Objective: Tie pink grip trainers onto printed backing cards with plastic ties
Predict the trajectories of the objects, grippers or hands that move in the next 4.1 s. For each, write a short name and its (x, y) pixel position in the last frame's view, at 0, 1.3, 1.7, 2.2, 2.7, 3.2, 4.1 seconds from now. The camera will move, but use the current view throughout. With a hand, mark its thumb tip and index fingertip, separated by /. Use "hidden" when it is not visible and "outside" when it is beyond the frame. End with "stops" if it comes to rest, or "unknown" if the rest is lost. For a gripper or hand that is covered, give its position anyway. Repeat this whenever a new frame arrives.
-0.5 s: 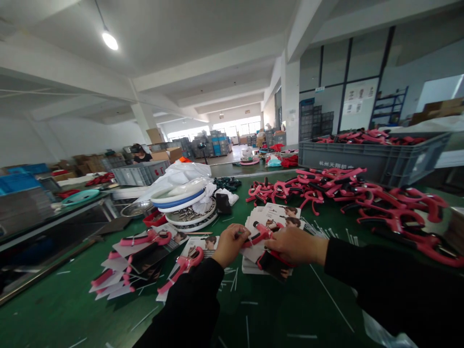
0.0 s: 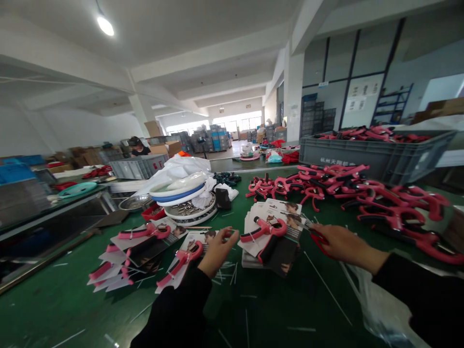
red-handled scissors: (313, 232) (311, 248) (319, 244) (325, 247) stops
printed backing card: hidden (278, 225) (278, 225) (274, 233) (273, 240) (274, 242) (266, 232)
white plastic zip tie: hidden hidden hidden (310, 245) (285, 235) (298, 226) (303, 240)
left hand: (235, 233)/(233, 231) (238, 245)/(231, 235) (256, 230)/(247, 232) (251, 246)/(246, 250) (265, 234)/(266, 233) (266, 244)/(254, 225) (267, 245)/(250, 233)
right hand: (319, 238)/(310, 230) (312, 260)/(315, 258) (321, 276)/(314, 270) (312, 228)/(312, 231) (287, 230)/(290, 231) (299, 220)/(300, 219) (287, 235)/(293, 241)

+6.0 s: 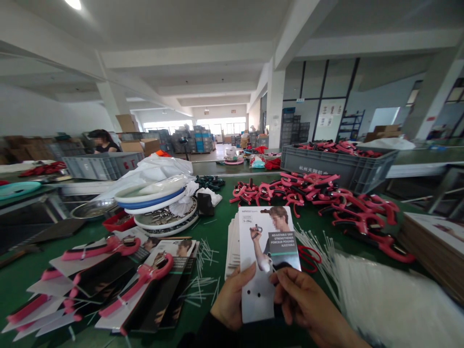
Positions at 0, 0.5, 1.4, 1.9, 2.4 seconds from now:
printed backing card: (270, 263) (277, 279) (231, 258) (238, 256) (267, 259)
white plastic zip tie: (273, 271) (274, 281) hidden hidden hidden
left hand: (255, 263)/(264, 260) (254, 265)/(262, 262) (232, 260)/(234, 252) (238, 260)/(239, 255) (245, 256)/(255, 247)
right hand: (275, 269)/(272, 282) (317, 251)/(311, 264) (250, 248)/(253, 256) (249, 250)/(252, 254) unknown

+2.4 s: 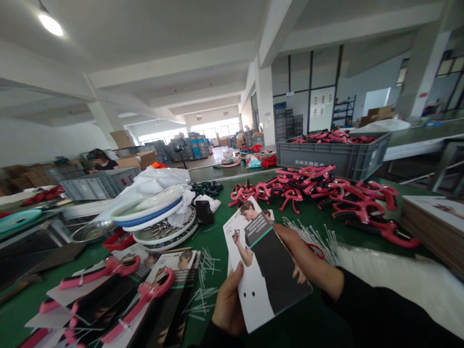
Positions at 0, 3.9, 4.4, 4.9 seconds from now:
printed backing card: (265, 263) hidden hidden (252, 274)
white plastic zip tie: hidden (263, 260) (251, 286) (257, 285)

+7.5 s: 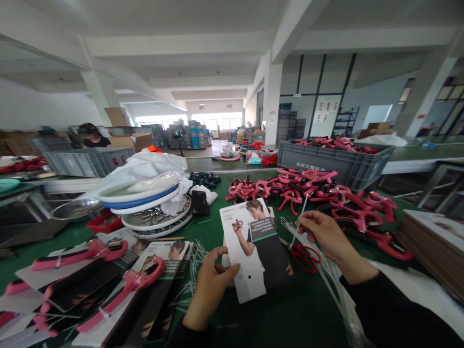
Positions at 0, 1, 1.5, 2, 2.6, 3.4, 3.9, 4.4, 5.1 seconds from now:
printed backing card: (257, 253) (257, 252) (256, 252) (259, 243) (263, 252) (266, 257) (269, 260) (281, 247) (262, 256)
white plastic zip tie: (299, 220) (301, 262) (294, 271) (295, 260) (283, 262) (280, 276) (286, 281) hidden hidden
right hand: (298, 217)/(300, 221) (286, 263)/(288, 263) (280, 270)/(281, 271) (277, 260)/(281, 266) (295, 251)/(294, 258) (287, 293)/(279, 276) (292, 299)/(287, 284) (301, 281)/(300, 272) (279, 294)/(277, 281)

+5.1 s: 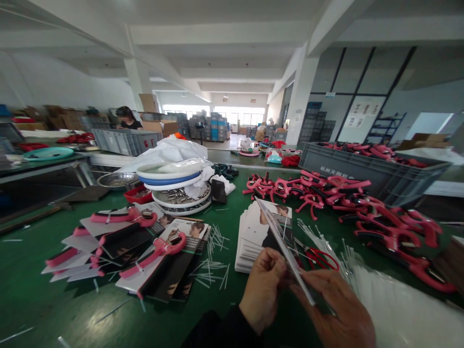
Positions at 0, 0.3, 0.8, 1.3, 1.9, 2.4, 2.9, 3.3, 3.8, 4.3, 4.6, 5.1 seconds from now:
red-handled scissors: (317, 258) (317, 258) (317, 258) (317, 258) (308, 255) (311, 260) stops
printed backing card: (285, 249) (282, 249) (273, 255) (278, 240) (270, 241) (270, 241) (269, 240) (271, 243) (270, 240) (270, 237) (267, 240) (262, 241)
white plastic zip tie: hidden hidden (290, 279) (276, 268) (265, 259) (267, 259) (265, 256) (262, 256) (262, 253) (267, 253) (269, 253) hidden
pink and black grip trainer: hidden hidden hidden hidden hidden hidden hidden hidden (315, 202) (314, 194) (273, 209) (267, 224)
left hand: (286, 258)/(280, 263) (288, 265)/(282, 268) (265, 265)/(257, 263) (248, 233)/(249, 235) (250, 249)/(243, 243) (249, 248)/(241, 247) (239, 240)/(240, 244) (248, 243)/(241, 242) (249, 243)/(242, 243) (253, 247)/(240, 234) stops
right hand: (300, 288)/(299, 276) (290, 294)/(294, 270) (270, 293)/(269, 273) (280, 277)/(281, 257) (318, 261)/(314, 259) (318, 247)/(321, 254) (319, 242)/(321, 240) (320, 242)/(325, 245) (304, 212)/(306, 209) (322, 196)/(313, 202) (282, 208)/(276, 213) (271, 245)/(265, 231)

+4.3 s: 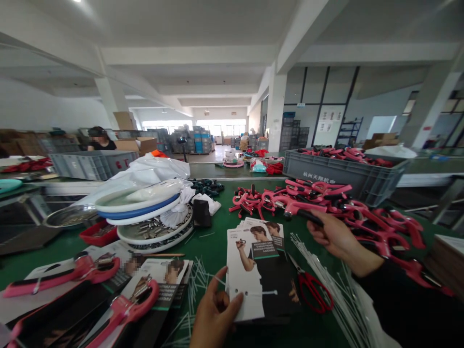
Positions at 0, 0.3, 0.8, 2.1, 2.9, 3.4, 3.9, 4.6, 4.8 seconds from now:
printed backing card: (261, 271) (258, 277) (251, 279) (249, 289) (253, 285) stops
white plastic zip tie: (260, 293) (262, 293) hidden hidden (252, 253) stops
pink and black grip trainer: (302, 209) (260, 234) (255, 257) (250, 270) (253, 267) stops
left hand: (242, 291)/(227, 269) (244, 293)/(228, 268) (241, 293)/(229, 268) (241, 248)/(237, 239) (246, 249)/(257, 250) (245, 249)/(257, 252) (243, 250)/(256, 252) (245, 251)/(258, 253) (245, 255)/(256, 248)
right hand: (309, 211)/(302, 218) (270, 232)/(264, 239) (262, 287)/(254, 266) (258, 268)/(252, 272) (253, 253)/(255, 261) stops

